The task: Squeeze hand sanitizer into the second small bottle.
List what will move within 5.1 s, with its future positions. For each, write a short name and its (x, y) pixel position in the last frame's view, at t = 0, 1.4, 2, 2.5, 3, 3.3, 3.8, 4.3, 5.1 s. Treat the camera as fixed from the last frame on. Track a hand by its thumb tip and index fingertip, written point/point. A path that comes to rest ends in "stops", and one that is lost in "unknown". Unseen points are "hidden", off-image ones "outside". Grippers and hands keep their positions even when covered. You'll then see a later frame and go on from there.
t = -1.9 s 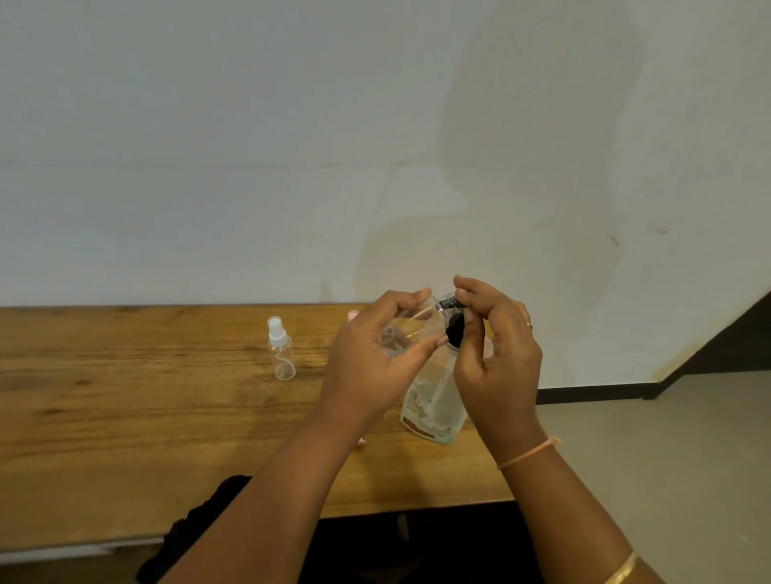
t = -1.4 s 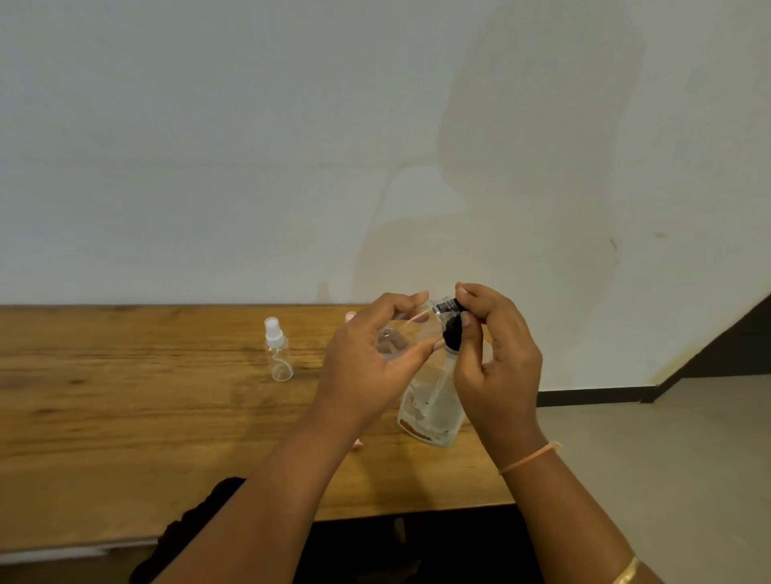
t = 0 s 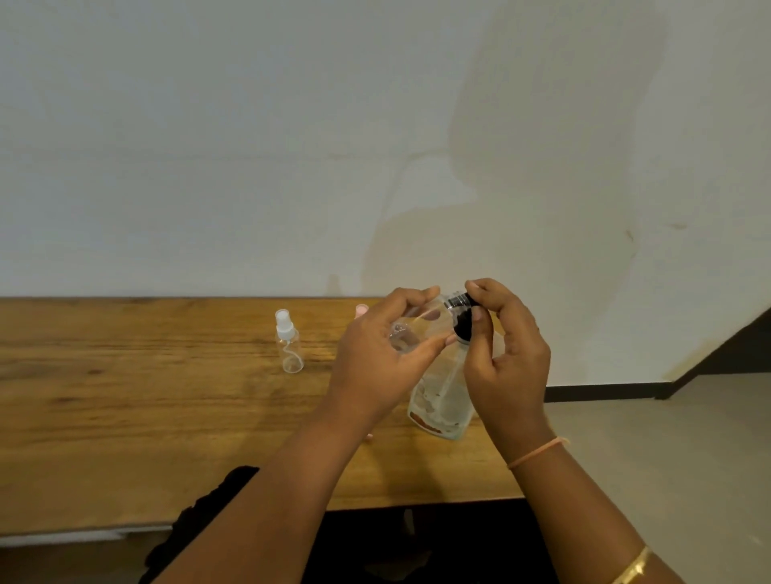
right hand: (483, 309)/(471, 282) (481, 276)/(471, 278) (476, 280)/(470, 285) (478, 276)/(476, 270) (475, 277)/(471, 270) (468, 280)/(459, 264) (472, 280)/(451, 276) (477, 282)/(450, 282) (481, 281)/(451, 273)

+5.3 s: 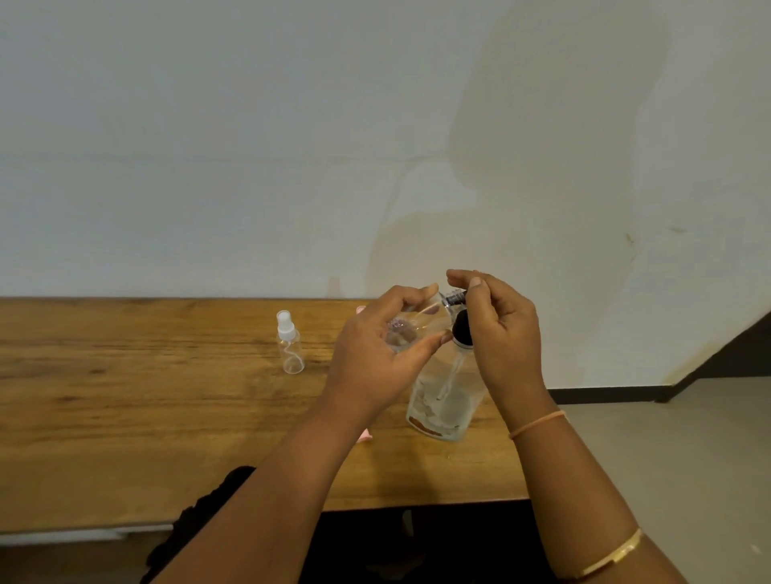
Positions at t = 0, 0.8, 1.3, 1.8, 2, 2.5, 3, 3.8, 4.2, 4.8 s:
left hand: (451, 332)/(439, 295) (454, 339)/(439, 305) (447, 341)/(434, 308) (455, 341)/(436, 311) (452, 335)/(439, 300) (453, 336)/(440, 302) (451, 338)/(438, 303) (455, 334)/(443, 295) stops
right hand: (470, 277)/(443, 272) (476, 287)/(447, 279) (472, 290)/(440, 290) (473, 290)/(443, 288) (476, 280)/(447, 272) (476, 284)/(444, 279) stops

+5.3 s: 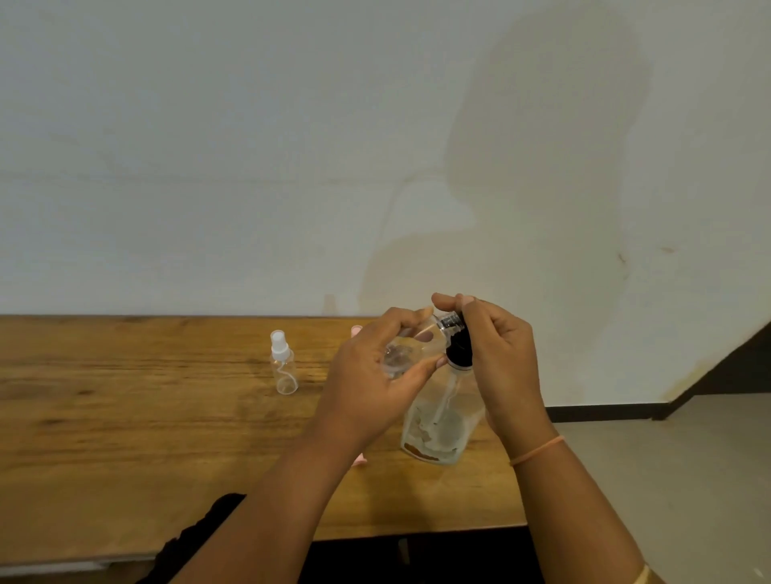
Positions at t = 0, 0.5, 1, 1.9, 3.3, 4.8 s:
right hand: (468, 296)/(436, 297) (468, 297)/(435, 296) (472, 298)/(440, 295) (468, 310)/(439, 315) (475, 299)/(451, 279) (478, 299)/(447, 276)

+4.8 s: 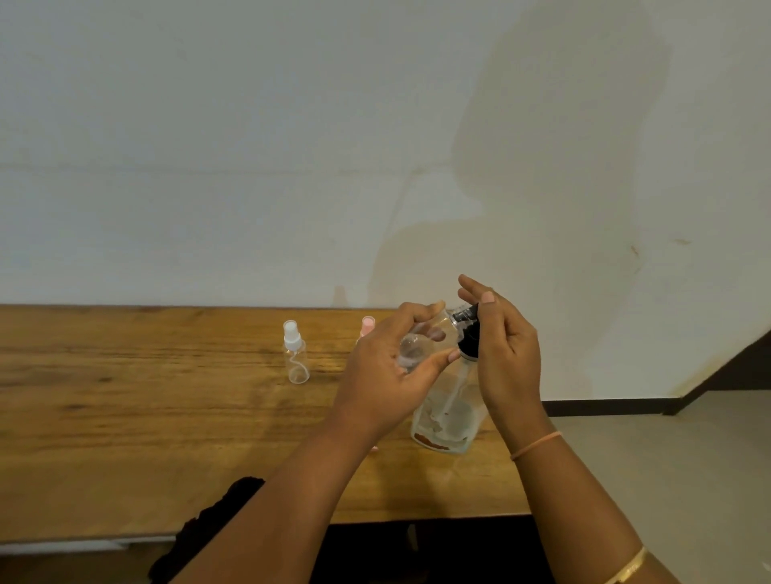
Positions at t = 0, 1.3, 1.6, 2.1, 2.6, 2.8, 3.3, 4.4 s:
right hand: (490, 290)/(460, 267) (481, 288)/(461, 271) (485, 294)/(458, 282) (485, 298)/(455, 289) (492, 300)/(454, 294) (488, 288)/(459, 278) (484, 290)/(453, 281) (486, 290)/(459, 274)

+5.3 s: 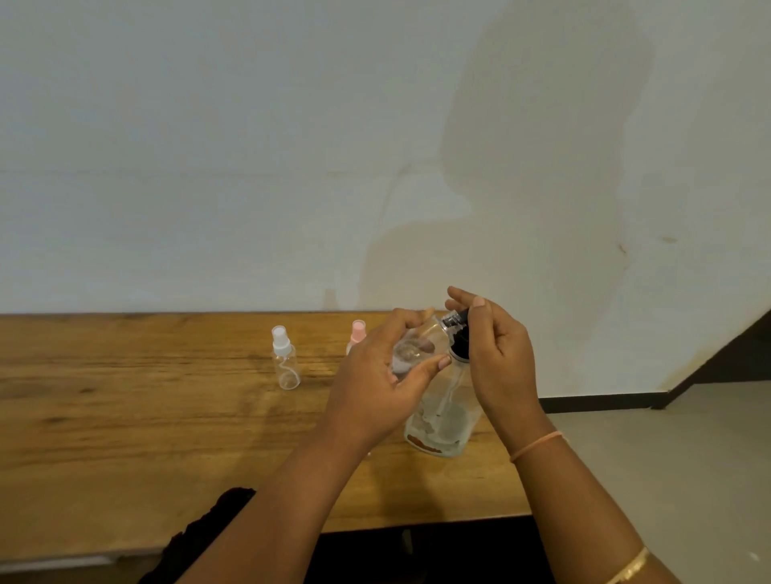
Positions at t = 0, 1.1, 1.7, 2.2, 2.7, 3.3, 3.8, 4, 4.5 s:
left hand: (452, 357)/(442, 322) (453, 357)/(438, 320) (450, 358)/(432, 334) (452, 358)/(435, 328) (448, 357)/(436, 307) (456, 356)/(443, 304) (450, 355)/(435, 305) (460, 349)/(447, 298) (461, 350)/(452, 299)
right hand: (477, 300)/(450, 284) (476, 297)/(445, 288) (476, 297)/(440, 298) (472, 300)/(436, 308) (469, 296)/(437, 301) (467, 300)/(439, 296) (464, 296)/(436, 292) (473, 292)/(443, 289) (468, 290)/(436, 292)

